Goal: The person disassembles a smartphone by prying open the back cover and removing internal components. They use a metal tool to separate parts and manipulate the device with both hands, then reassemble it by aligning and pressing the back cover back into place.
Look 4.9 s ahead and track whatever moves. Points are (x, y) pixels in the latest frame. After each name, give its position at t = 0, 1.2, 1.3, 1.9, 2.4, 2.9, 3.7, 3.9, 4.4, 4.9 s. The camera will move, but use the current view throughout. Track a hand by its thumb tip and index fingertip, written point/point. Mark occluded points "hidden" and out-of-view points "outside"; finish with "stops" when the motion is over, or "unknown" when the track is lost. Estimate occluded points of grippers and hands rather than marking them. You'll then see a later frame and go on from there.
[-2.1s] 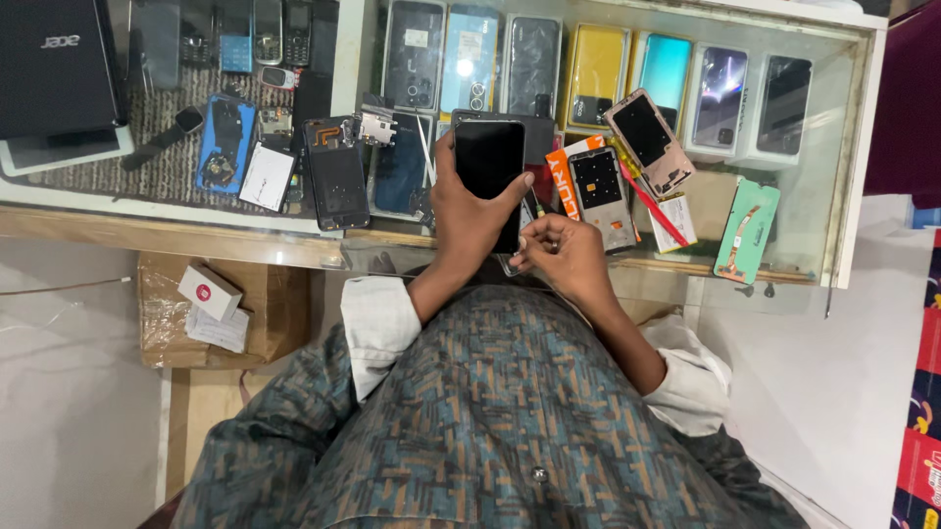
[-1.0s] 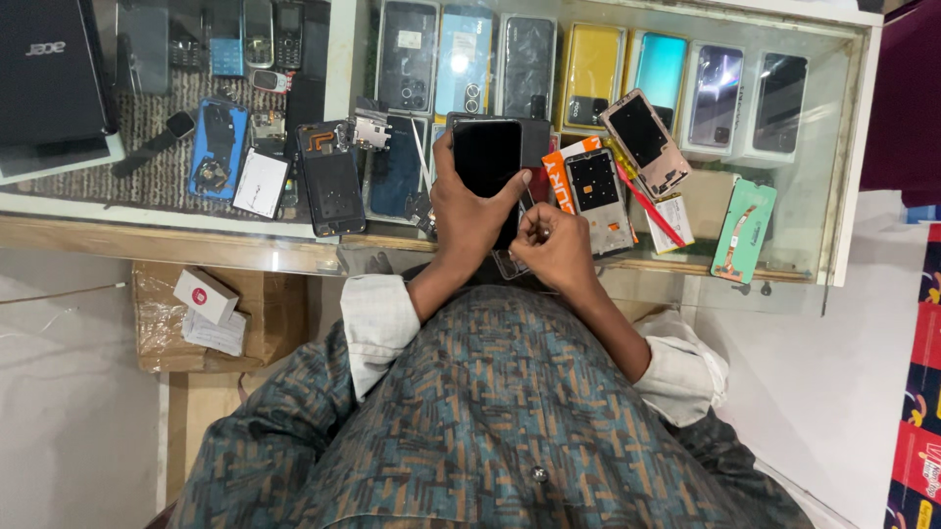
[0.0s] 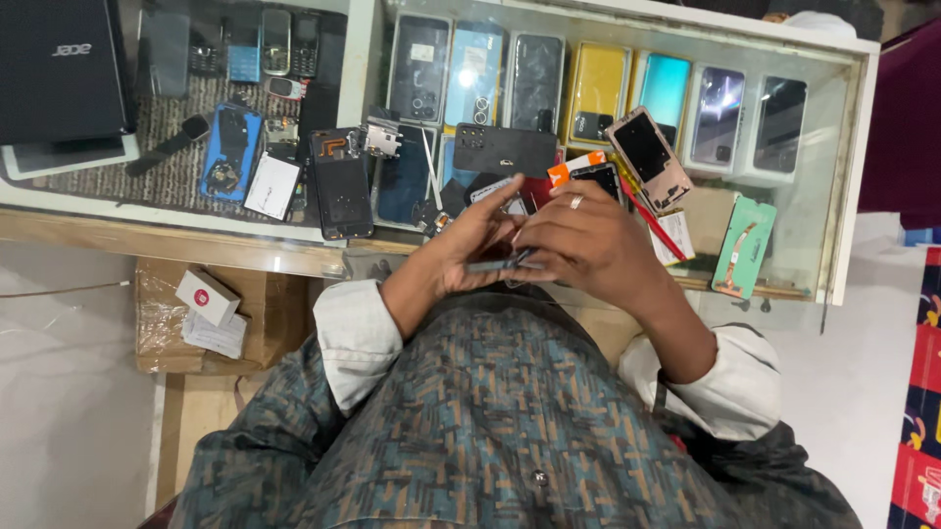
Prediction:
black smartphone with exposed battery: (503, 259) (510, 254) (510, 256) (515, 261) (516, 255) (520, 256) (519, 257) (518, 258) (516, 259) (573, 315)
left hand: (515, 176)/(560, 230) (534, 201)/(524, 175) (537, 204)/(527, 177) (544, 209)/(534, 184) (549, 205)/(536, 177) (552, 202)/(539, 175) (553, 207)/(537, 180) (551, 208)/(535, 182) (545, 202)/(534, 181) (596, 245)/(593, 230)
right hand: (526, 263)/(521, 238) (556, 218)/(548, 212) (556, 220)/(548, 215) (561, 216)/(553, 216) (564, 211)/(558, 211) (563, 209)/(563, 214) (568, 213)/(566, 217) (560, 211)/(562, 214) (581, 214)/(579, 219) (624, 272)/(634, 251)

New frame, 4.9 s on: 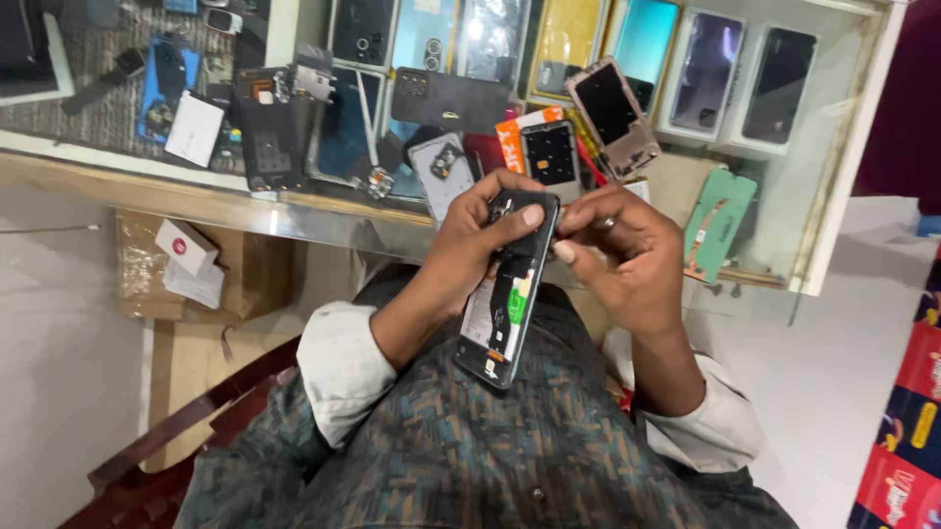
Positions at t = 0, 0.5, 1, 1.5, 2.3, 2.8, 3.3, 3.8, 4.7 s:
black smartphone with exposed battery: (507, 288) (509, 325) (460, 387) (475, 471) outside outside outside outside (363, 457)
thin metal pry tool: hidden hidden hidden hidden hidden hidden hidden outside (443, 438)
left hand: (535, 213)/(539, 197) (548, 255)/(540, 228) (516, 349)/(522, 318) (544, 451)/(555, 422) outside outside outside outside (392, 415)/(394, 372)
right hand: (564, 245)/(576, 222) (569, 277)/(577, 254) (538, 356)/(549, 347) (550, 465)/(559, 460) outside outside unknown

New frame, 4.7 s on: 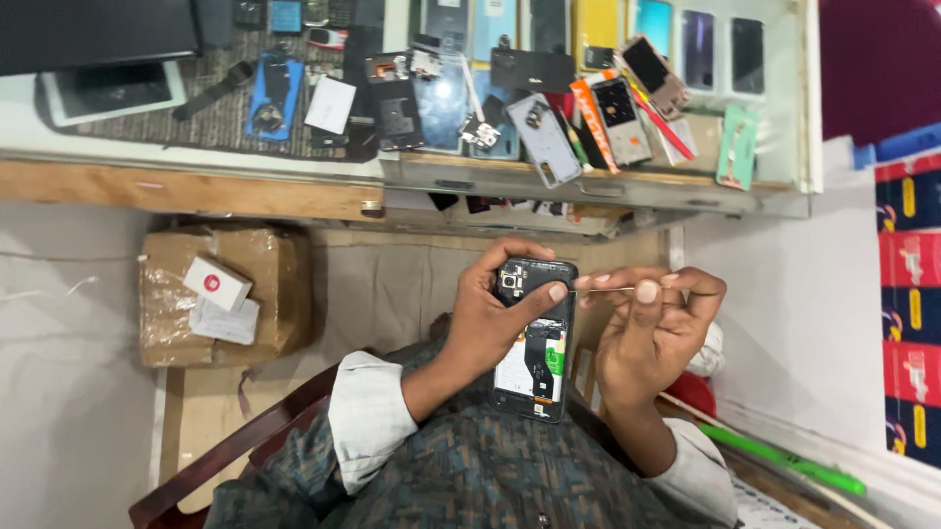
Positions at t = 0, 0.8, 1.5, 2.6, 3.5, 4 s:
black smartphone with exposed battery: (534, 339) (554, 269) (625, 227) (562, 181) (555, 194) (565, 198)
thin metal pry tool: (615, 289) (645, 208) (717, 175) (649, 119) (640, 148) (651, 148)
left hand: (560, 290)/(549, 260) (557, 203)/(539, 178) (625, 165)/(601, 143) (572, 117)/(551, 100) (571, 130)/(548, 112) (575, 136)/(553, 117)
right hand: (648, 283)/(668, 277) (630, 208)/(639, 201) (689, 174)/(703, 162) (622, 120)/(629, 115) (601, 145)/(613, 142) (611, 150)/(624, 145)

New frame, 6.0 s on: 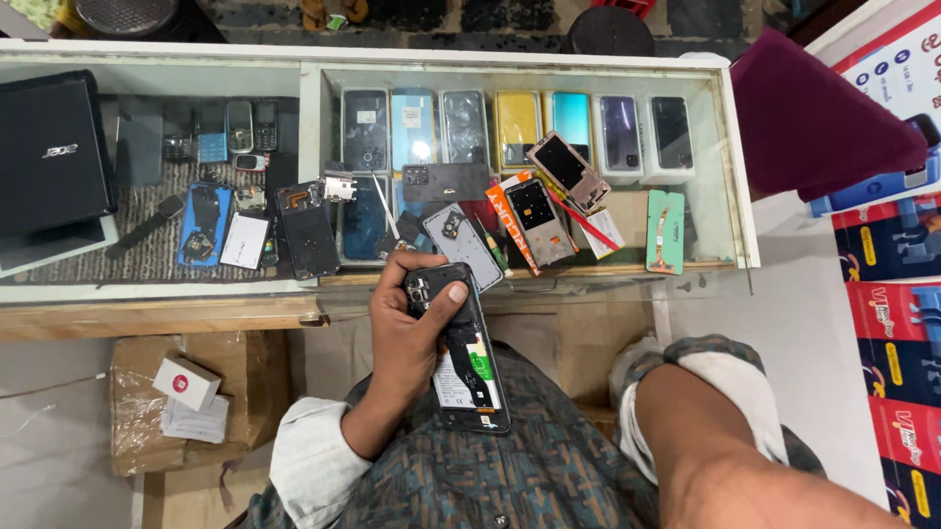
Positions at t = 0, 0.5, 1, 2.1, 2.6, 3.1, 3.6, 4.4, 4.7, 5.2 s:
black smartphone with exposed battery: (463, 347) (459, 342) (457, 341) (468, 337) (473, 352) (473, 354) (477, 348) (473, 331) (473, 330) (475, 342)
thin metal pry tool: hidden hidden hidden (575, 294) (549, 299) (557, 300) (569, 293) (547, 296) (548, 295) (572, 276)
left hand: (462, 288)/(443, 266) (457, 280)/(441, 259) (455, 279)/(439, 257) (461, 266)/(449, 246) (466, 284)/(451, 262) (475, 293)/(450, 271) (484, 296)/(458, 273) (480, 279)/(453, 260) (481, 279)/(452, 260) (482, 292)/(459, 270)

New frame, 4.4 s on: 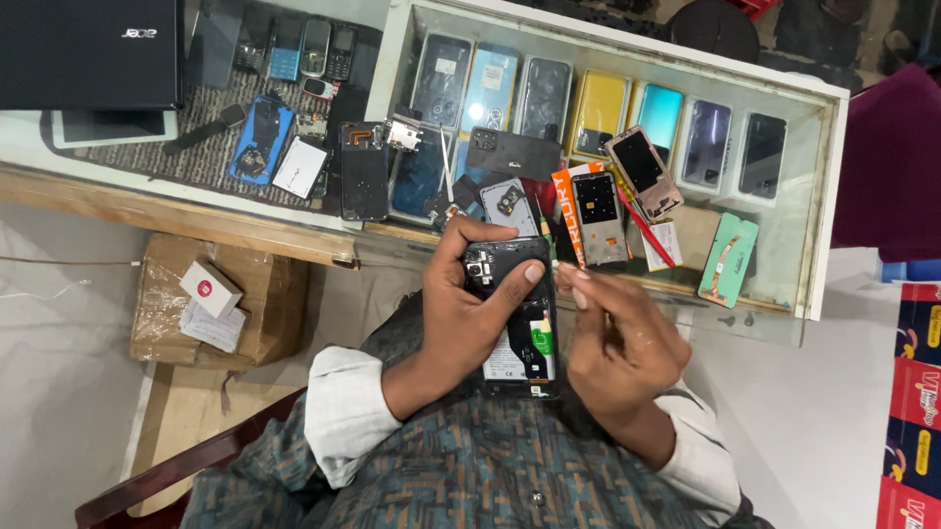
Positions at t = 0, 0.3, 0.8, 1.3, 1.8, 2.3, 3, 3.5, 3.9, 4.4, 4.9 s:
thin metal pry tool: (603, 301) (603, 300) (632, 287) (627, 317) (608, 305) (623, 296) (603, 320) (584, 342) (614, 308) (597, 336) (596, 325)
right hand: (580, 283)/(579, 272) (583, 287)/(584, 271) (596, 283)/(593, 268) (579, 287)/(579, 276) (585, 286)/(587, 264) (586, 287)/(596, 286) (570, 289)/(579, 291) (559, 289)/(570, 292) (574, 290)/(583, 289) (561, 284)/(573, 289) (563, 278)/(572, 280)

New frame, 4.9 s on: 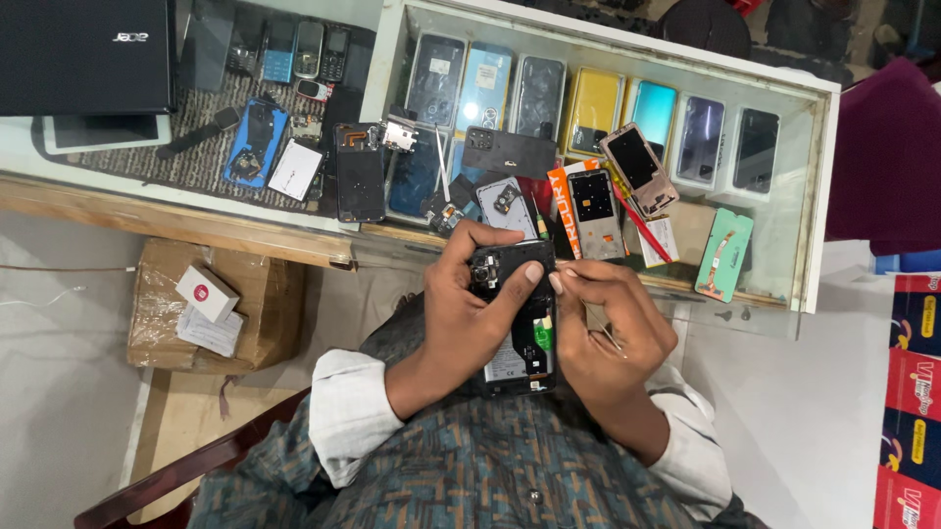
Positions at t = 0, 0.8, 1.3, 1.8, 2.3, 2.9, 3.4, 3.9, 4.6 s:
black smartphone with exposed battery: (518, 319) (504, 335) stops
thin metal pry tool: (595, 322) (599, 275) (609, 307) (617, 321) (619, 307) (625, 290) (618, 282) (617, 292) (615, 293)
left hand: (536, 267)/(520, 243) (514, 258)/(515, 237) (516, 272)/(515, 242) (528, 276)/(519, 246) (537, 277)/(518, 251) (534, 264)/(518, 240) (525, 261)/(515, 240) stops
right hand: (561, 275)/(571, 277) (574, 285)/(603, 248) (570, 300)/(590, 297) (577, 304)/(591, 307) (569, 297)/(586, 297) (597, 286)/(597, 270) (599, 282)/(615, 260) (601, 291)/(609, 280) (603, 291)/(610, 283)

